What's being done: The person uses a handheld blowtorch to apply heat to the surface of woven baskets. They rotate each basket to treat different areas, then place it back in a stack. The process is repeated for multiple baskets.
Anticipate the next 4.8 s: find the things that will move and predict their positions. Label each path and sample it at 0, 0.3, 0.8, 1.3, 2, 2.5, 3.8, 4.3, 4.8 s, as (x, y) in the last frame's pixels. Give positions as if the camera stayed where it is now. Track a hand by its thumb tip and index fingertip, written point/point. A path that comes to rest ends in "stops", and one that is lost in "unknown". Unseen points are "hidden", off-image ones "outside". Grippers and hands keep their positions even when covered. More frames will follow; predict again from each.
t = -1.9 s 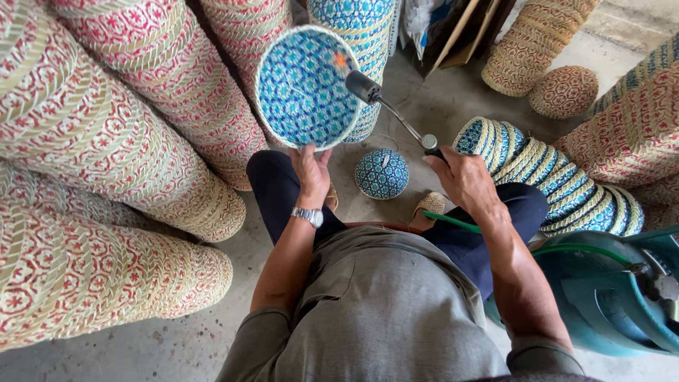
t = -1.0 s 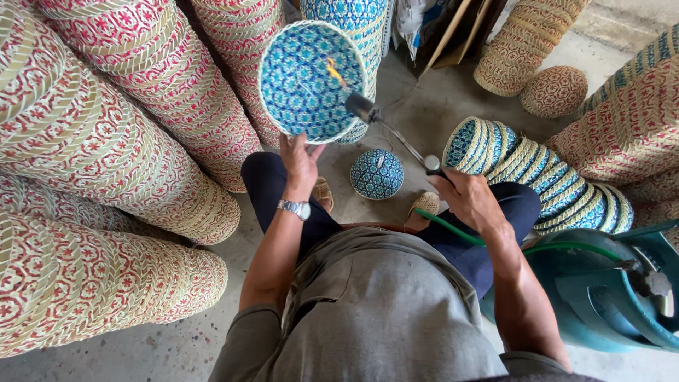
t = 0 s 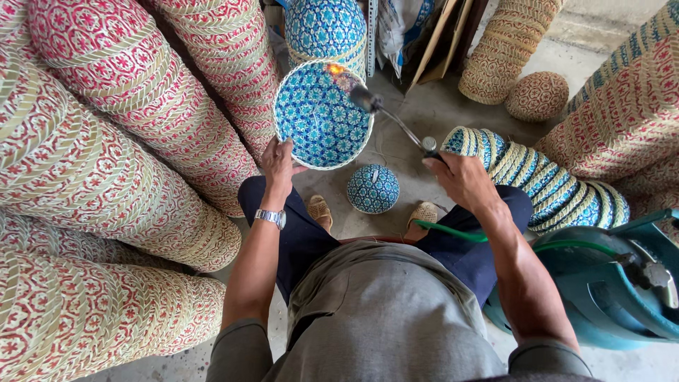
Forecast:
gas blowtorch with green hose: (401, 125) (366, 128) (383, 128) (437, 89) (449, 97) (429, 121) (474, 100) (470, 93) (461, 86)
blue patterned woven basket: (323, 115) (342, 124) (347, 130) (367, 144) (346, 152) (304, 119) (309, 14) (319, 13) (329, 16)
left hand: (290, 140)/(290, 132) (300, 139)/(303, 131) (301, 140)/(308, 138) (312, 143)/(314, 154) (355, 223)/(356, 205) (272, 149)/(271, 137) (263, 32)/(268, 21) (299, 18)/(282, 31) (334, 10)/outside
right hand: (426, 163)/(437, 168) (402, 164)/(413, 164) (413, 169)/(421, 171) (421, 142)/(433, 154) (455, 163)/(448, 181) (469, 172)/(477, 194) (485, 152)/(476, 173) (480, 141)/(471, 164) (472, 128)/(464, 151)

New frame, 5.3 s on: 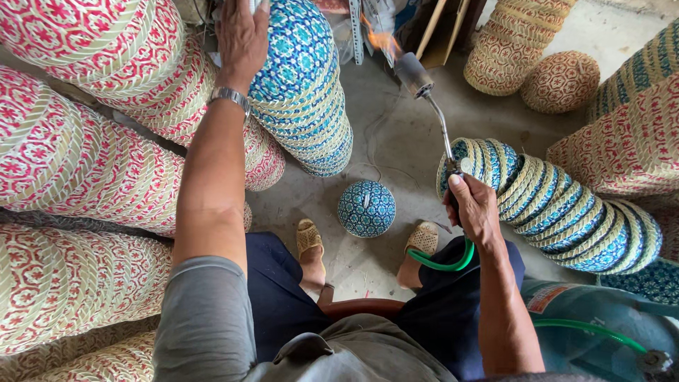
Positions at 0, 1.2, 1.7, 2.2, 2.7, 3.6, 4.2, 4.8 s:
gas blowtorch with green hose: (441, 122) (433, 103) (454, 103) (450, 136) (410, 168) (459, 179) (365, 228) (360, 206)
blue patterned woven basket: (284, 51) (263, 56) stops
blue patterned woven basket: (366, 209) (362, 199) (360, 207) (348, 213) (352, 220) (338, 196) (230, 151) (286, 167)
left hand: (264, 4)/outside (381, 207)/(367, 191) (354, 204)/(347, 195) (315, 217)/(317, 207) (308, 229)/(324, 215) (316, 242)/(315, 223) (241, 215)/(219, 200) (273, 222)/(259, 201)
right hand: (455, 175)/(448, 198) (439, 154)/(441, 166) (451, 152)/(455, 166) (441, 189)/(446, 199) (400, 227)/(404, 229) (441, 234)/(438, 245) (405, 282)/(416, 298) (399, 261)/(411, 274)

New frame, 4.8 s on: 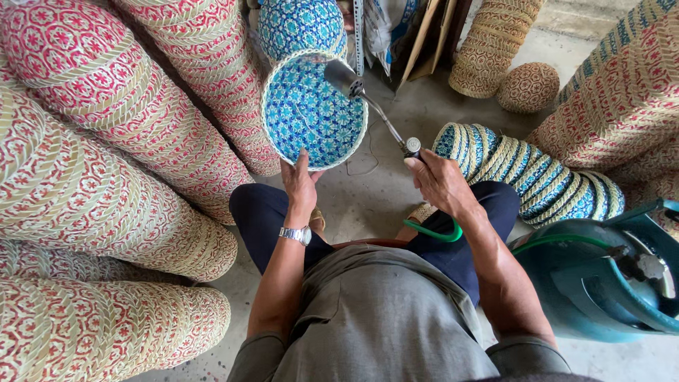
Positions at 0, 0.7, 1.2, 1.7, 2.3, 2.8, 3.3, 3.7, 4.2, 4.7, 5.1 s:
gas blowtorch with green hose: (383, 117) (363, 140) (357, 144) (407, 90) (405, 100) (364, 150) (367, 150) (348, 148) (372, 156) (387, 140) (384, 153)
blue patterned woven basket: (314, 110) (332, 116) (323, 109) (332, 123) (365, 174) (317, 127) (277, 107) (304, 117) (291, 111) (312, 123) (316, 122)
left hand: (302, 152)/(289, 139) (308, 148)/(302, 136) (298, 146)/(286, 132) (321, 165)/(335, 158) (320, 168)/(322, 157) (302, 170)/(293, 154) (277, 163)/(252, 145) (297, 171)/(279, 155) (284, 163)/(266, 153) (293, 163)/(285, 155) (281, 151)/(281, 142)
right hand: (412, 161)/(421, 177) (396, 172)/(409, 177) (391, 176)/(403, 180) (394, 154)/(414, 157) (412, 150)/(430, 149) (390, 184)/(403, 184) (398, 189)/(408, 188) (381, 182)/(390, 180) (405, 192)/(414, 193) (407, 180)/(417, 183) (410, 189)/(420, 191)

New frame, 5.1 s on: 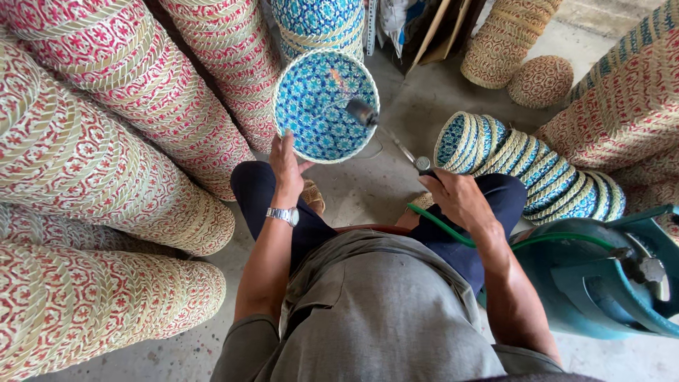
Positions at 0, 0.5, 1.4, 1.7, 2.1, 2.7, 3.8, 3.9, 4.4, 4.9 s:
gas blowtorch with green hose: (396, 141) (404, 122) (434, 95) (409, 137) (410, 126) (403, 131) (390, 121) (383, 139) (379, 152) (399, 140)
blue patterned woven basket: (326, 106) (346, 142) (349, 140) (310, 130) (289, 114) (286, 99) (320, 123) (318, 122) (300, 108) (286, 104)
left hand: (289, 134)/(289, 126) (294, 141)/(307, 144) (347, 178)/(345, 168) (259, 137)/(266, 133) (232, 138)/(250, 121) (242, 132)/(252, 115) (284, 133)/(292, 141) (283, 131)/(291, 138) (261, 129)/(270, 115) (240, 128)/(251, 112)
right hand: (420, 179)/(430, 182) (422, 167)/(430, 174) (441, 153)/(443, 165) (453, 183)/(463, 196) (447, 179)/(457, 193) (437, 182)/(448, 195) (421, 168)/(436, 178) (418, 174)/(431, 179) (417, 190)/(428, 189) (431, 184)/(441, 192)

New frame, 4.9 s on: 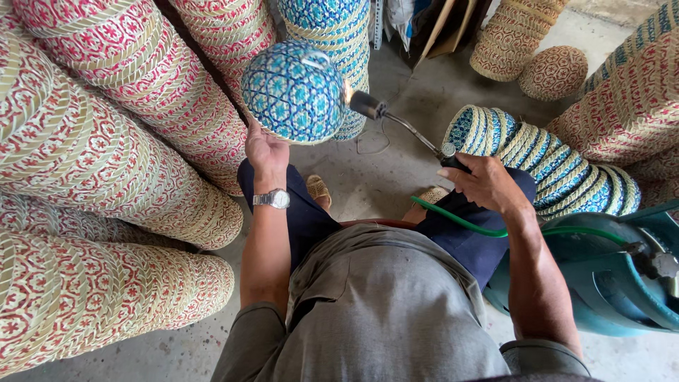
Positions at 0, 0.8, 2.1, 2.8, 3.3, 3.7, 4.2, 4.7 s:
gas blowtorch with green hose: (411, 129) (432, 88) (429, 106) (491, 82) (495, 69) (487, 68) (516, 36) (510, 35)
blue patterned woven basket: (295, 92) (311, 98) (306, 105) outside outside outside outside outside
left hand: (249, 117)/(260, 101) (246, 107)/(257, 103) (254, 123)/(263, 115) outside outside outside outside (427, 113)/(433, 98)
right hand: (442, 175)/(453, 182) (471, 138)/(485, 156) (462, 148)/(480, 166) (501, 146)/(500, 165) (500, 129)/(496, 147) (494, 122)/(488, 134) (509, 87)/(503, 99) (492, 78)/(494, 86)

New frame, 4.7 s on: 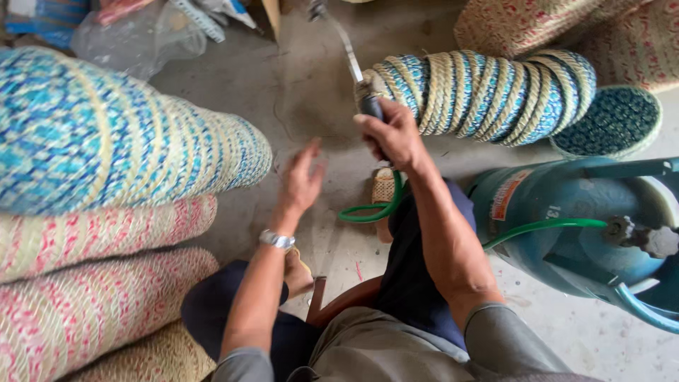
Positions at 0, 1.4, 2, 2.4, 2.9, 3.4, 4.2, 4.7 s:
gas blowtorch with green hose: (349, 53) (353, 48) (362, 108) (308, 197) (298, 263) (291, 289) (296, 281) (291, 285)
blue patterned woven basket: (366, 93) (330, 193) (308, 254) (228, 230) (165, 259) (146, 240) (131, 253) (137, 277)
left hand: (317, 163)/(313, 143) (332, 191)/(325, 194) (293, 254)/(290, 254) (171, 277)/(187, 269) (80, 349)/(96, 312) (94, 334)/(101, 293) (66, 357)/(79, 318) (79, 358)/(111, 347)
right hand: (359, 117)/(366, 123) (365, 106)/(370, 108) (386, 153)/(394, 173) (372, 239)/(393, 246) (373, 295)/(399, 292) (369, 313)/(395, 307) (371, 317)/(394, 309) (364, 310)/(386, 302)

